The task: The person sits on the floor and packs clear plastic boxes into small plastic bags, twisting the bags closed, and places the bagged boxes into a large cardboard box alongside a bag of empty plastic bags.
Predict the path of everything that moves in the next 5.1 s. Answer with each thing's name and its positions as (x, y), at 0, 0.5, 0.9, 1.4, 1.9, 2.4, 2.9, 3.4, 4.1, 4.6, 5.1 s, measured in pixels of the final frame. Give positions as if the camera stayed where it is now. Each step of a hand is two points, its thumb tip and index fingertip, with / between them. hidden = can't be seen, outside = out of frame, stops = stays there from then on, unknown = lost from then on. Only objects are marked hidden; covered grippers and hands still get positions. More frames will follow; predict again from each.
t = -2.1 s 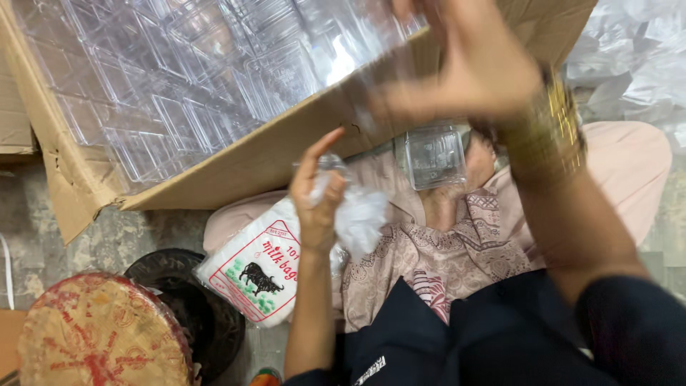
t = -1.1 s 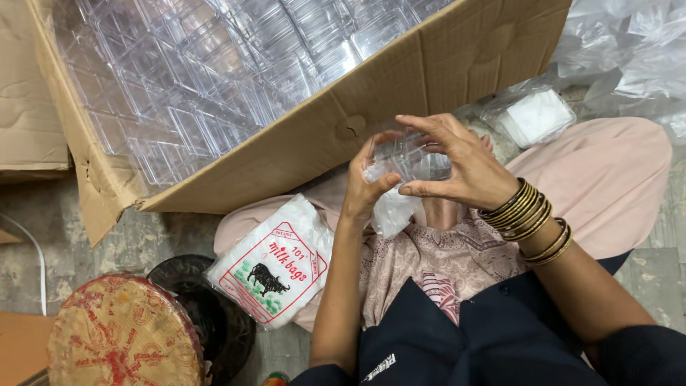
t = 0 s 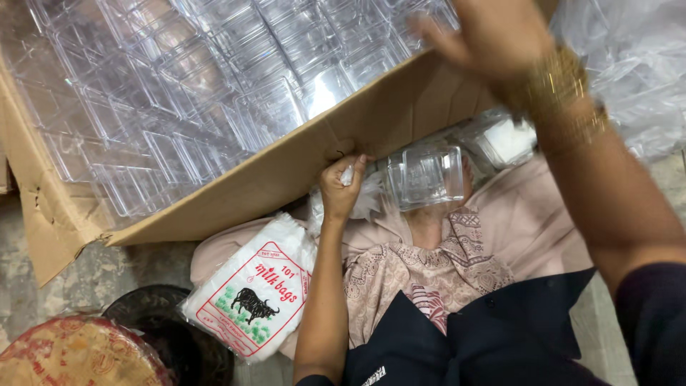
bunch of thin plastic bags: (359, 198) (355, 197) (360, 207) (382, 223) (394, 247) (401, 250) (400, 252) (402, 249) (406, 228) (434, 245) (441, 243)
clear plastic box: hidden hidden (381, 75) (408, 149) (416, 189) (424, 196) (417, 198) (420, 197) (449, 170) (462, 171) (462, 171)
left hand: (364, 158)/(369, 160) (359, 160)/(364, 159) (355, 177)/(339, 130) (382, 196)/(372, 148) (397, 218)/(393, 168) (412, 222)/(404, 172) (413, 225)/(403, 172) (420, 221)/(407, 164) (387, 212)/(389, 171) (403, 207)/(421, 189) (431, 206)/(429, 194)

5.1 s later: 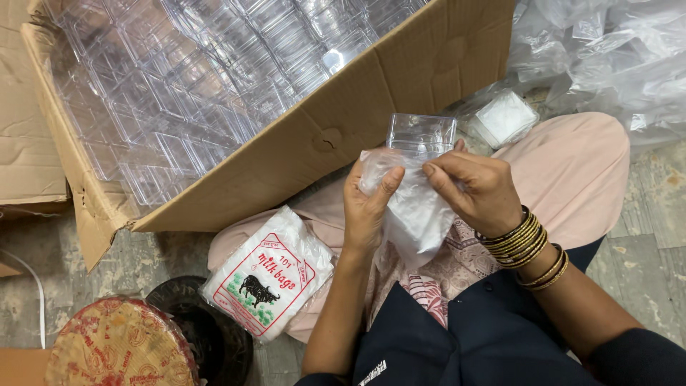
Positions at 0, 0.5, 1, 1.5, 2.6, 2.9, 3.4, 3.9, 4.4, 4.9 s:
bunch of thin plastic bags: (412, 209) (418, 213) (416, 227) (413, 226) (391, 197) (375, 193) (411, 182) (405, 190) (402, 199) (412, 211)
clear plastic box: (421, 137) (421, 137) (421, 137) (421, 137) (415, 143) (414, 147) (454, 149) hidden hidden hidden
small clear plastic bag: hidden hidden (434, 181) (447, 172) (390, 150) (385, 141) (429, 148) hidden hidden hidden
left hand: (399, 174)/(398, 163) (404, 174)/(407, 173) (409, 185)/(414, 188) (409, 190)/(414, 185) (408, 133)/(419, 120) (400, 120)/(410, 113) (402, 149)/(411, 150) (384, 164)/(394, 153) (389, 161)/(390, 161) (400, 170)/(400, 167)
right hand: (429, 169)/(429, 164) (433, 164)/(433, 159) (454, 158)/(446, 170) (492, 139)/(479, 127) (447, 116)/(432, 105) (444, 124)/(426, 111) (489, 126)/(487, 125) unknown

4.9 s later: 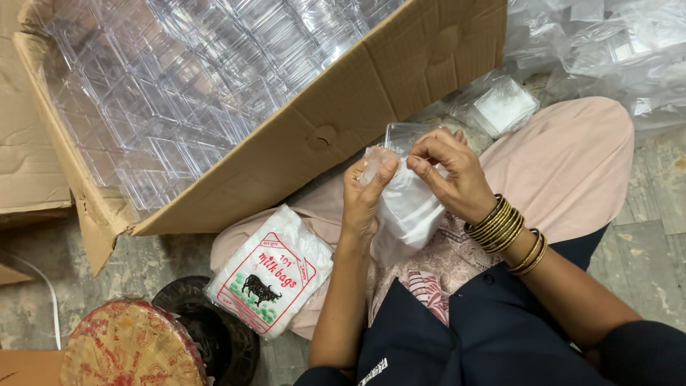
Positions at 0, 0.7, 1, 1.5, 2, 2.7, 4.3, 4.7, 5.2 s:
bunch of thin plastic bags: (406, 206) (408, 207) (411, 227) (336, 197) (379, 203) (387, 205) (407, 185) (404, 195) (402, 199)
clear plastic box: (408, 138) (408, 138) (408, 138) (403, 154) (403, 167) (399, 173) hidden hidden hidden
small clear plastic bag: hidden hidden (445, 171) (396, 163) (388, 172) (388, 173) hidden hidden hidden
left hand: (393, 164)/(393, 162) (396, 174)/(398, 166) (411, 191)/(421, 182) (387, 161)/(369, 131) (360, 146)/(381, 134) (376, 158)/(383, 159) (383, 155)/(388, 152) (385, 163)/(387, 158) (385, 162)/(391, 161)
right hand: (413, 161)/(417, 160) (427, 158)/(425, 159) (470, 141)/(460, 129) (439, 143)/(428, 133) (434, 154)/(416, 145) (421, 157)/(414, 141) unknown

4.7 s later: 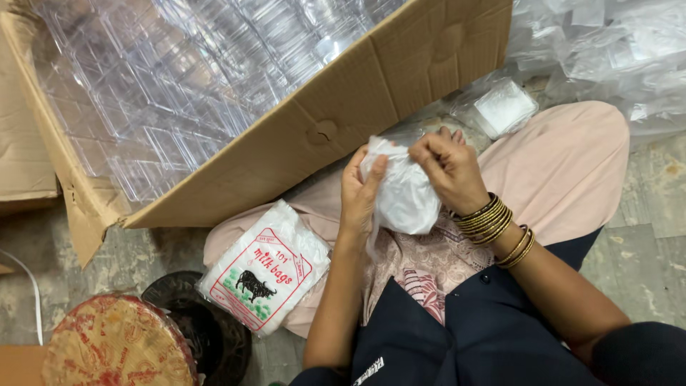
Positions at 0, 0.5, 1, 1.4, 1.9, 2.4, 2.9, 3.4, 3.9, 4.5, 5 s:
bunch of thin plastic bags: (403, 193) (401, 196) (399, 198) (403, 200) (406, 198) (408, 201) (405, 228) (344, 202) (397, 216) (347, 203) (382, 210)
clear plastic box: (403, 145) (403, 145) (403, 145) (403, 145) (403, 145) (403, 145) (403, 145) (402, 154) (401, 155) (405, 165) (402, 154)
small clear plastic bag: hidden hidden hidden hidden hidden hidden (420, 182) (403, 194) (400, 184) (403, 193) (390, 168)
left hand: (385, 160)/(387, 155) (385, 159)/(391, 158) (384, 157)/(384, 158) (390, 160)/(386, 166) (392, 166)/(394, 161) (394, 163)/(394, 158) (391, 179)/(403, 175) (396, 165)/(370, 139) (386, 161)/(368, 140) (400, 161)/(385, 139) (379, 147)/(376, 127)
right hand: (407, 152)/(413, 156) (405, 169)/(411, 159) (404, 169)/(406, 165) (405, 166)/(405, 160) (414, 155)/(415, 158) (415, 162)/(413, 160) (443, 147)/(435, 150) (432, 148)/(420, 128) (434, 156)/(423, 139) (427, 185)/(429, 162) (425, 154)/(422, 137)

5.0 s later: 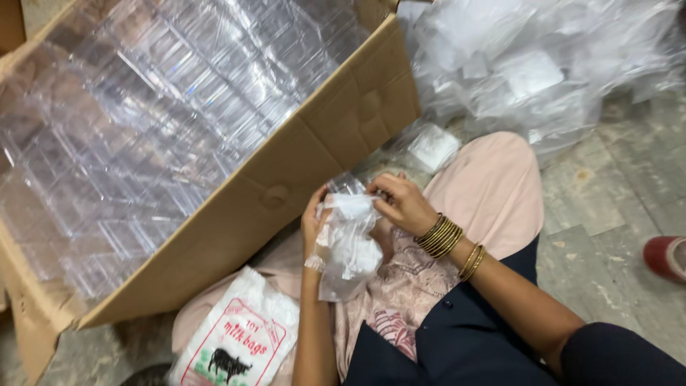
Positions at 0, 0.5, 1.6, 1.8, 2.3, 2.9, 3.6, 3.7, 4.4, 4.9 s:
bunch of thin plastic bags: (348, 257) (338, 246) (343, 251) (335, 248) (334, 257) (341, 257) (340, 278) (334, 287) (311, 248) (335, 267)
clear plastic box: hidden hidden hidden (353, 198) (353, 198) (353, 198) (353, 198) (353, 198) (362, 216) (351, 218)
left hand: (333, 200)/(329, 182) (345, 202)/(348, 190) (324, 208)/(331, 196) (337, 210)/(335, 200) (326, 205)/(336, 217) (349, 208)/(343, 215) (343, 225)/(336, 237) (353, 231)/(348, 234) (364, 214)/(343, 192) (346, 219)/(343, 198)
right hand: (375, 199)/(368, 185) (367, 198)/(360, 189) outside (447, 96)/(446, 77) (354, 222)/(352, 198) (359, 216)/(364, 213) (364, 212)/(364, 209) (380, 195)/(376, 197) (386, 217)/(378, 203) (371, 209)/(350, 188)

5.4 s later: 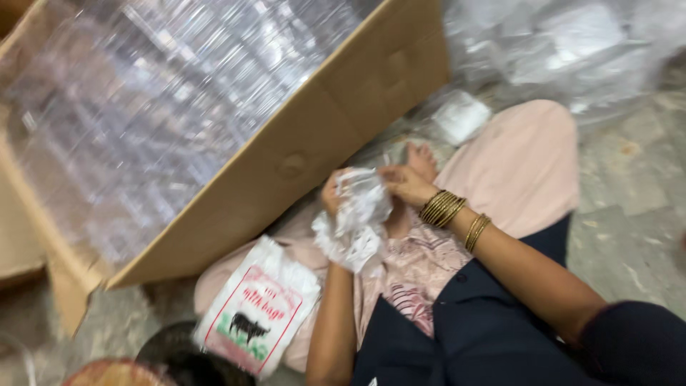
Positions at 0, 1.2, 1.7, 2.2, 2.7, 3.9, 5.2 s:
bunch of thin plastic bags: (349, 231) (365, 206) (364, 219) stops
left hand: (364, 194)/(364, 174) (359, 173)/(356, 173) (361, 173)/(366, 168) (375, 179)/(375, 174) (366, 176)/(369, 175) stops
right hand: (385, 186)/(380, 175) (499, 26)/(511, 0) (373, 180)/(379, 169) (381, 169)/(379, 167) (378, 175)/(378, 168) stops

